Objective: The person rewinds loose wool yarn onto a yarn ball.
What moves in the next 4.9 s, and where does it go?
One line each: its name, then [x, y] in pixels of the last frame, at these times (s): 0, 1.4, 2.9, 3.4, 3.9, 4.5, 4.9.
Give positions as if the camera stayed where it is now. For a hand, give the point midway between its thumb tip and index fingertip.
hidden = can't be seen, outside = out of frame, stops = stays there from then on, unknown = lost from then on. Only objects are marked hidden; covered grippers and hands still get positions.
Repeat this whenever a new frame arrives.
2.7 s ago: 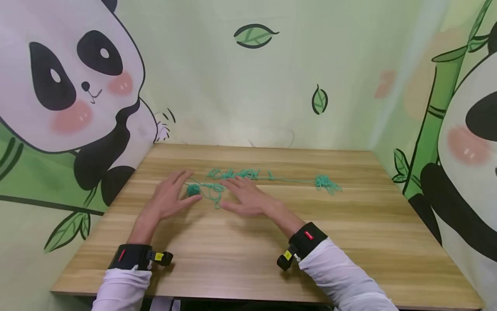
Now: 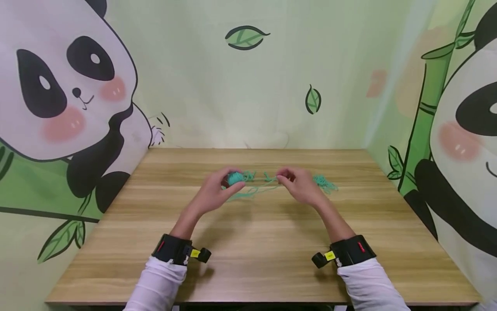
teal yarn ball with trailing strand: [235, 179] [245, 167] [255, 174] [254, 170] [251, 160] stops
left hand: [242, 178] [249, 165] [251, 171] [249, 168] [246, 159] stops
right hand: [272, 176] [255, 173] [257, 164] [252, 170] [249, 172] [248, 177] [250, 172]

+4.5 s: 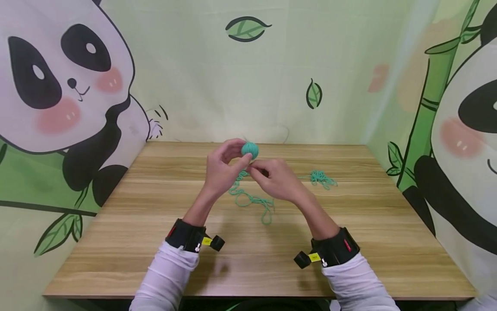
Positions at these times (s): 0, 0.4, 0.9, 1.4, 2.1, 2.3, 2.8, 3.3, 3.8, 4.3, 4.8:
teal yarn ball with trailing strand: [250, 150] [250, 154] [254, 160] [258, 170] [258, 175] [258, 176] [255, 169] [249, 159] [247, 155] [244, 156] [248, 161]
left hand: [246, 151] [248, 154] [251, 159] [253, 167] [253, 171] [253, 172] [249, 167] [243, 157] [241, 154] [239, 155] [244, 160]
right hand: [248, 173] [250, 168] [255, 159] [257, 157] [259, 154] [259, 155] [255, 157] [251, 168] [246, 172] [246, 169] [254, 160]

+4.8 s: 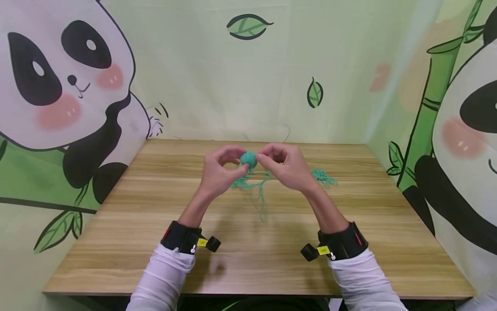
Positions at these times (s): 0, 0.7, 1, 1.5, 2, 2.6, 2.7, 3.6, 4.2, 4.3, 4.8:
teal yarn ball with trailing strand: [248, 160] [256, 169] [257, 167] [253, 159] [250, 155] [243, 152] [244, 153] [254, 170] stops
left hand: [245, 159] [251, 167] [251, 165] [248, 159] [243, 155] [239, 151] [240, 152] [250, 168] stops
right hand: [254, 159] [256, 153] [255, 155] [252, 165] [248, 172] [248, 172] [249, 170] [253, 161] [257, 154] [257, 154] [253, 158]

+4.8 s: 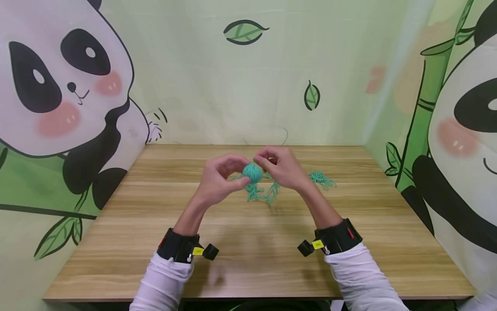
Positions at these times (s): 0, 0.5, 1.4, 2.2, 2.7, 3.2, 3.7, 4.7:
teal yarn ball with trailing strand: [252, 173] [245, 161] [236, 154] [243, 163] [252, 177] [254, 179] [251, 172] [243, 161]
left hand: [247, 171] [240, 160] [233, 154] [239, 162] [248, 173] [248, 176] [246, 170] [239, 160]
right hand: [252, 161] [249, 170] [242, 176] [247, 166] [253, 158] [252, 159] [249, 166] [245, 181]

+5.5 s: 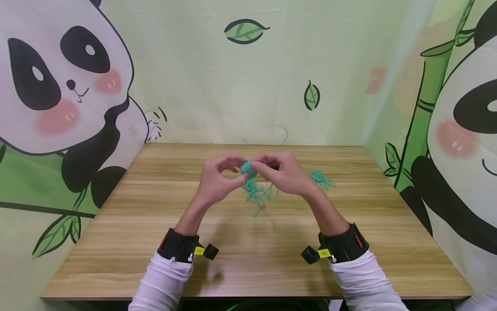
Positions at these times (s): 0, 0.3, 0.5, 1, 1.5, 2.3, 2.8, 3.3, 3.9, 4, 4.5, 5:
teal yarn ball with trailing strand: [248, 169] [252, 174] [253, 176] [252, 176] [251, 171] [244, 162] [243, 163] [245, 165] [251, 176] [252, 177] [255, 180] [251, 171]
left hand: [244, 168] [247, 172] [247, 173] [247, 173] [245, 169] [239, 160] [240, 161] [242, 164] [248, 173] [248, 174] [250, 177] [246, 169]
right hand: [249, 168] [251, 164] [252, 163] [251, 165] [248, 171] [245, 179] [245, 176] [248, 170] [251, 166] [252, 164] [251, 165] [249, 171]

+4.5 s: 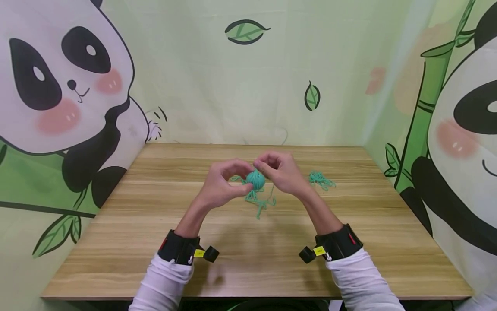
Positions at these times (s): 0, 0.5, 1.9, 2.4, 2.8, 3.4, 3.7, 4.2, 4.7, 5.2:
teal yarn ball with trailing strand: [256, 181] [251, 171] [243, 164] [246, 168] [251, 174] [252, 175] [253, 175] [249, 169] [244, 164] [244, 165]
left hand: [250, 178] [246, 170] [239, 162] [243, 167] [247, 171] [247, 173] [247, 173] [243, 167] [239, 162] [239, 164]
right hand: [252, 165] [249, 171] [246, 172] [248, 166] [250, 164] [253, 163] [251, 165] [247, 177] [241, 182] [245, 174]

